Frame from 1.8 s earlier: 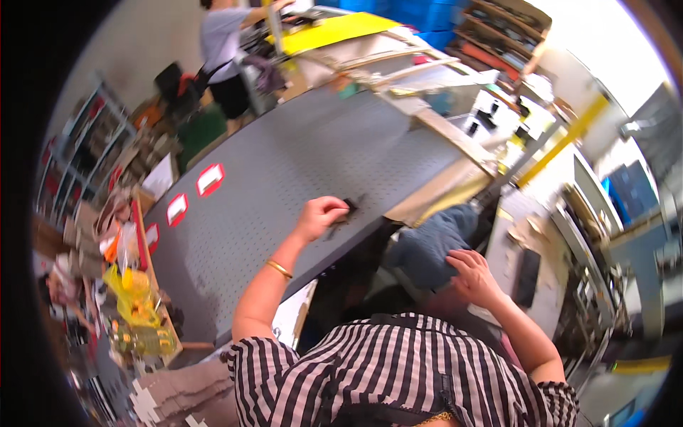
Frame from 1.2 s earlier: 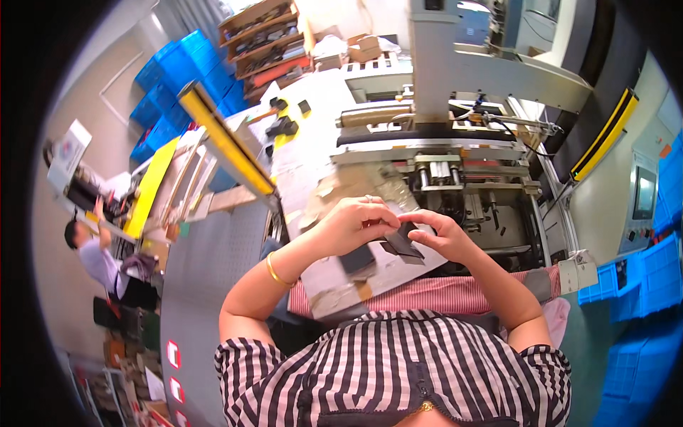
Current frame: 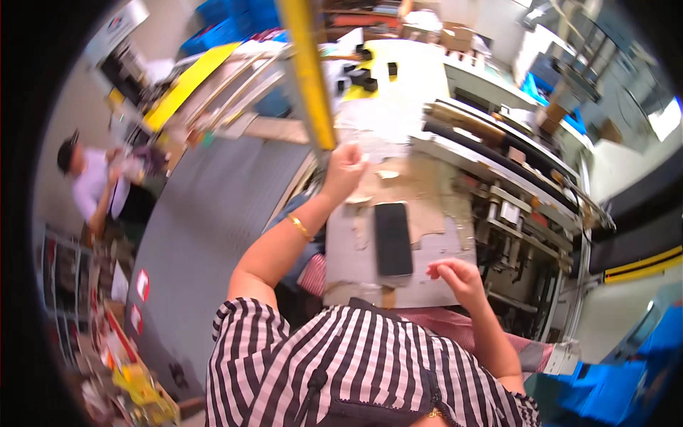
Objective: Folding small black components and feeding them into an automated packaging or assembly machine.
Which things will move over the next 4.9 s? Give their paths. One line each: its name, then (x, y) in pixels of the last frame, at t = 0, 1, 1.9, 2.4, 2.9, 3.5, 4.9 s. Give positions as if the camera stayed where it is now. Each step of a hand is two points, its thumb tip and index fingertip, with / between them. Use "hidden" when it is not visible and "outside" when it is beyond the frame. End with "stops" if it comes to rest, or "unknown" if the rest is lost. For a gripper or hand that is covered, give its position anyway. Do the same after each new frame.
black box with paper flaps: (178, 374) (183, 363) (418, 290) (519, 207) (539, 131) hidden hidden
black box with paper flaps: hidden hidden hidden hidden hidden (173, 359) (231, 251)
left hand: (366, 159)/(352, 166) (188, 370)/(190, 368) (407, 261)/(418, 258) (487, 206)/(503, 184) (540, 124)/(547, 89) (268, 212)/(262, 222) (315, 222)/(309, 216)
right hand: (440, 266)/(432, 263) (232, 293)/(234, 288) (429, 281)/(443, 249) (509, 214)/(526, 185) (553, 127)/(562, 107) (385, 241)/(383, 246) (357, 205)/(350, 186)

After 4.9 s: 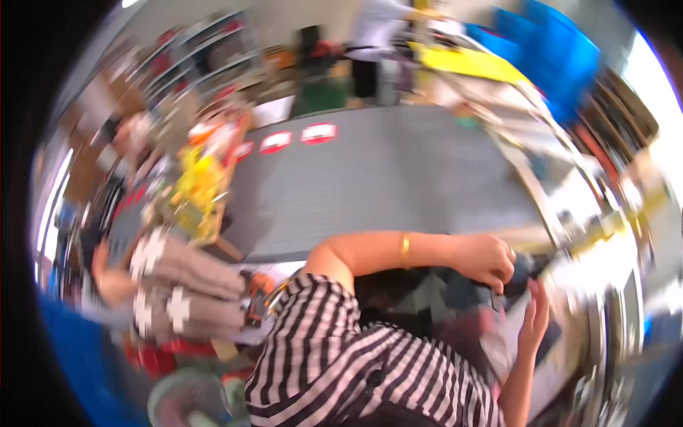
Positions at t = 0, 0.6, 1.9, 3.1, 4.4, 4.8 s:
black box with paper flaps: hidden hidden (232, 205) (390, 235) (639, 390) hidden
left hand: (501, 287)/(501, 276) (550, 423)/(563, 420) (355, 190)/(349, 199) (418, 242)/(420, 234) unknown
right hand: (526, 306)/(536, 287) outside (467, 319)/(459, 316) (465, 266)/(468, 240) unknown

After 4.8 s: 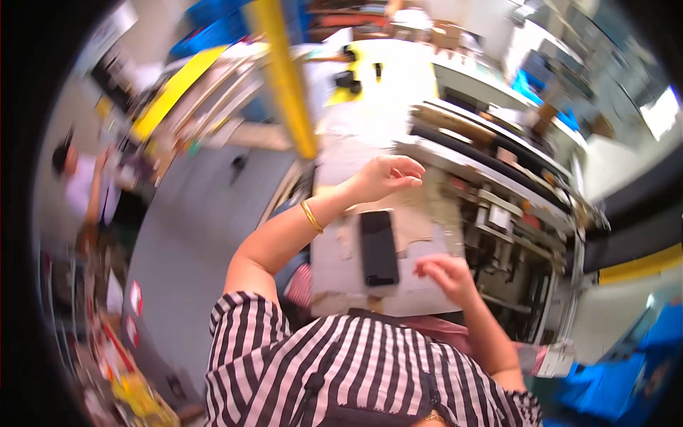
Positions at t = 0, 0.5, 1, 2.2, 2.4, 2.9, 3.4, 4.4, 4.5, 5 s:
black box with paper flaps: (175, 385) (175, 385) (174, 373) (467, 258) (507, 205) (537, 143) hidden hidden hidden hidden
left hand: (415, 181)/(420, 168) (192, 328)/(193, 327) (187, 378)/(185, 378) (441, 262)/(452, 246) (484, 204)/(497, 185) (534, 131)/(535, 95) (246, 216)/(250, 214) (188, 363)/(189, 363) (185, 363)/(186, 363) (185, 368)/(187, 368)
right hand: (430, 264)/(423, 264) (259, 307)/(255, 303) (216, 315)/(211, 311) (469, 266)/(480, 239) (509, 212)/(525, 183) (558, 129)/(567, 113) (358, 302)/(350, 299) (221, 318)/(217, 313) (230, 319)/(225, 313) (244, 328)/(240, 322)

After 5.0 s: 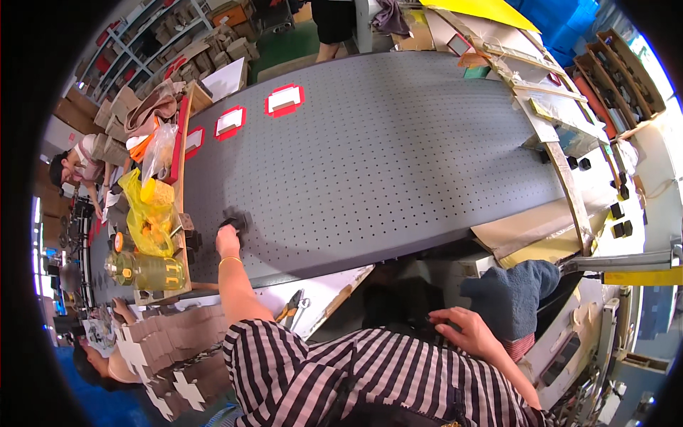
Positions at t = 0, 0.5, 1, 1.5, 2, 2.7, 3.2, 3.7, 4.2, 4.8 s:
black box with paper flaps: (234, 223) (575, 344) (594, 426) (633, 369) hidden hidden hidden hidden hidden hidden
black box with paper flaps: (193, 241) (193, 241) (193, 241) (193, 241) (193, 241) (193, 241) (236, 230) (473, 260) (578, 412) (601, 426)
left hand: (234, 227)/(235, 228) (536, 304)/(541, 298) (584, 403)/(591, 399) (637, 361)/(652, 351) (595, 352)/(595, 348) (259, 231)/(258, 231) (228, 240)/(226, 238) (443, 234)/(441, 231) (562, 387)/(565, 387) (591, 397)/(602, 393)
right hand: (441, 328)/(435, 315) (552, 334)/(566, 316) (579, 410)/(593, 402) (634, 368)/(644, 362) (549, 401)/(549, 390) (470, 339)/(467, 339) (474, 347)/(470, 354) (486, 387)/(480, 387) (556, 397)/(564, 388) (593, 407)/(605, 398)

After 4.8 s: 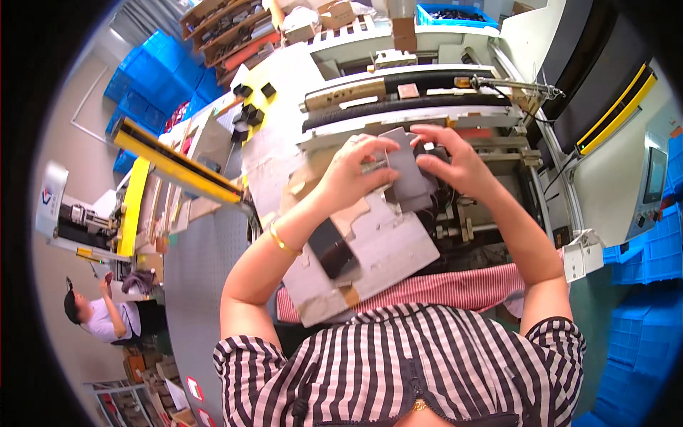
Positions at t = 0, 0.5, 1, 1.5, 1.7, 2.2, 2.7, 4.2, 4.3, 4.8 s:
black box with paper flaps: (407, 169) (409, 57) hidden hidden hidden hidden hidden hidden hidden hidden
black box with paper flaps: outside outside outside outside (251, 424) (221, 377) (241, 351) hidden hidden hidden
black box with paper flaps: hidden hidden hidden hidden outside outside outside outside outside (248, 426)
left hand: (394, 174)/(396, 148) (401, 47)/(387, 16) (271, 223)/(277, 222) (261, 412)/(256, 415) (266, 426)/(260, 426) (230, 377)/(233, 376) (298, 300)/(294, 291) (269, 212)/(273, 206) (233, 258)/(237, 254) (263, 422)/(257, 425)
right hand: (421, 159)/(417, 129) (417, 40)/(421, 19) (361, 271)/(355, 273) (254, 335)/(254, 333) (240, 352)/(239, 349) (248, 354)/(247, 349) (330, 296)/(317, 277) (359, 278)/(353, 278) (337, 298)/(332, 299) (242, 359)/(241, 356)

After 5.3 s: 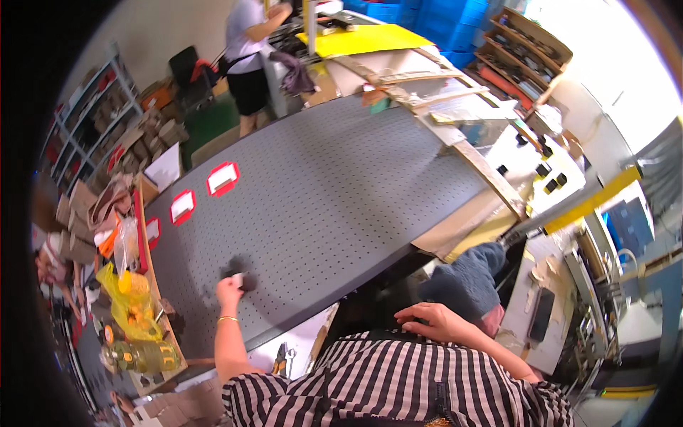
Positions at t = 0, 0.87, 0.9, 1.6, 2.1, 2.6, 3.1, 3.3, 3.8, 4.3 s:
black box with paper flaps: (239, 276) (583, 356) (586, 354) (627, 292) hidden hidden hidden hidden hidden hidden
black box with paper flaps: hidden hidden hidden hidden (325, 361) (209, 297) (212, 300) (223, 290) (579, 344) (623, 340)
left hand: (243, 279)/(244, 279) (571, 348)/(576, 343) (574, 345)/(579, 340) (629, 286)/(641, 268) (505, 246)/(504, 243) (222, 307)/(212, 301) (210, 303)/(206, 298) (221, 290)/(221, 290) (539, 322)/(543, 315) (592, 325)/(602, 319)
right hand: (409, 325)/(402, 314) (572, 359)/(579, 346) (576, 356)/(584, 343) (637, 295)/(644, 287) (527, 350)/(522, 345) (410, 308)/(403, 298) (398, 318)/(392, 306) (422, 333)/(416, 323) (548, 336)/(557, 319) (597, 335)/(607, 323)

